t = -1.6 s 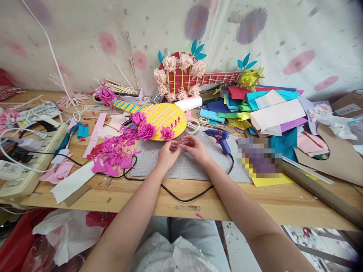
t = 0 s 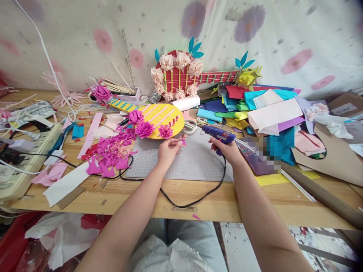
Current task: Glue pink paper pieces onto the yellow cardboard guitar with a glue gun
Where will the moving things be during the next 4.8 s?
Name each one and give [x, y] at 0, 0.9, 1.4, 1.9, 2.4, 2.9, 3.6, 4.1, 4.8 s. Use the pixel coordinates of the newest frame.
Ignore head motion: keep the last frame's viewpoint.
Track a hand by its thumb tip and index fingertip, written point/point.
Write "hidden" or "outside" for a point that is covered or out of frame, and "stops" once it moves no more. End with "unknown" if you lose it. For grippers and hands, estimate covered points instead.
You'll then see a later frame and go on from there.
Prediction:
blue hot glue gun: [220, 134] [204, 143] [203, 142] [203, 143] [213, 140] [214, 138] stops
small pink paper piece: [180, 141] [179, 142] [179, 142] [179, 142] [181, 143] [145, 123] [151, 136] [152, 134] [160, 135]
left hand: [182, 142]/[179, 141] [181, 142]/[178, 143] [181, 143]/[178, 143] [180, 144]/[179, 143] [184, 144]/[180, 143] [146, 124]/[140, 120] [153, 135]/[142, 125] [155, 135]/[145, 124] [159, 137]/[155, 124]
right hand: [210, 138]/[210, 143] [196, 149]/[202, 153] [195, 148]/[202, 152] [196, 149]/[202, 153] [205, 144]/[208, 148] unknown

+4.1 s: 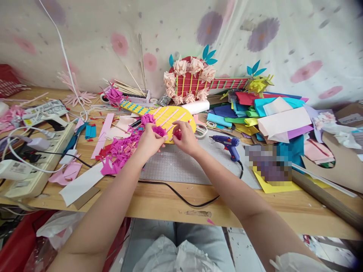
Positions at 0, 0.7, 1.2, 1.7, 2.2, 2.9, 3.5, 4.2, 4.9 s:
left hand: [169, 138]/[159, 126] [172, 140]/[167, 126] [173, 139]/[167, 126] [173, 134]/[166, 127] [173, 133]/[166, 127] [168, 126]/[161, 119] [191, 154]/[196, 150] [189, 148]/[190, 146] [192, 146]/[190, 146]
right hand: [176, 137]/[171, 125] [178, 136]/[175, 128] [178, 136]/[176, 128] [179, 137]/[176, 128] [179, 136]/[177, 128] [188, 132]/[187, 126] [204, 147]/[199, 142] [198, 149]/[196, 144] [196, 148]/[193, 148]

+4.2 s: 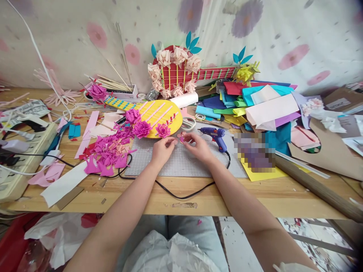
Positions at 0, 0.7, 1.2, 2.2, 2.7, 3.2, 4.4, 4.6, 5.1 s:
blue hot glue gun: [215, 132] [215, 132] [215, 132] [215, 132] [215, 132] hidden [202, 140] stops

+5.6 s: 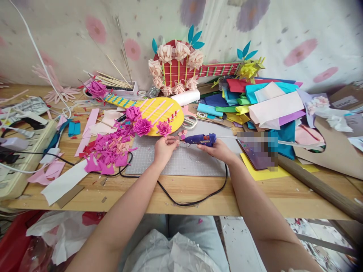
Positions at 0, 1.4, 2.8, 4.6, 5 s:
blue hot glue gun: [202, 139] [215, 131] stops
small pink paper piece: [179, 140] [147, 115] [154, 124] [163, 124] hidden
left hand: [179, 141]/[176, 139] [152, 116]/[146, 112] [156, 128]/[152, 117] [160, 124]/[154, 118] [160, 123]/[154, 116]
right hand: [197, 146]/[198, 145] [208, 139]/[216, 138] [165, 128]/[163, 119] [164, 129]/[162, 121] [171, 127]/[170, 118]

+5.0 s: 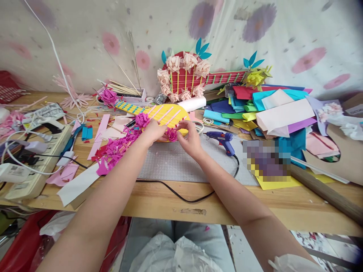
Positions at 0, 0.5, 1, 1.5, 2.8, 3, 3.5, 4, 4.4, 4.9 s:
blue hot glue gun: [221, 137] [221, 137] [221, 137] [221, 137] [220, 136] [223, 135] [215, 143] stops
left hand: [168, 129]/[163, 122] [174, 122]/[174, 114] [187, 152]/[192, 142] [187, 153]/[191, 140] [192, 145]/[190, 146] stops
right hand: [179, 133]/[178, 124] [196, 141]/[195, 135] [199, 147]/[197, 142] [197, 148]/[194, 138] [213, 142]/[219, 144] [216, 142]/[216, 146] [209, 149]/[214, 152] stops

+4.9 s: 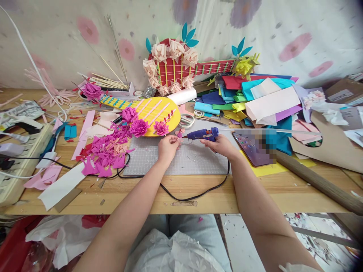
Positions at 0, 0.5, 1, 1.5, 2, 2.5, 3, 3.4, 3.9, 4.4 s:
blue hot glue gun: [205, 134] [215, 124] [212, 125] stops
small pink paper piece: [180, 138] [180, 140] [162, 114] [141, 107] [144, 111] [154, 120] [157, 121] [156, 122] [157, 123] hidden
left hand: [182, 139]/[180, 140] [184, 144]/[183, 140] [165, 120]/[162, 107] [143, 112]/[138, 104] [144, 116]/[142, 107] [153, 123]/[155, 114] [155, 124]/[158, 116] [154, 124]/[156, 115] [157, 126]/[157, 118] unknown
right hand: [199, 140]/[203, 143] [208, 127]/[211, 132] [212, 138]/[224, 139] [160, 124]/[163, 117] [156, 128]/[153, 119] [160, 131]/[160, 129] stops

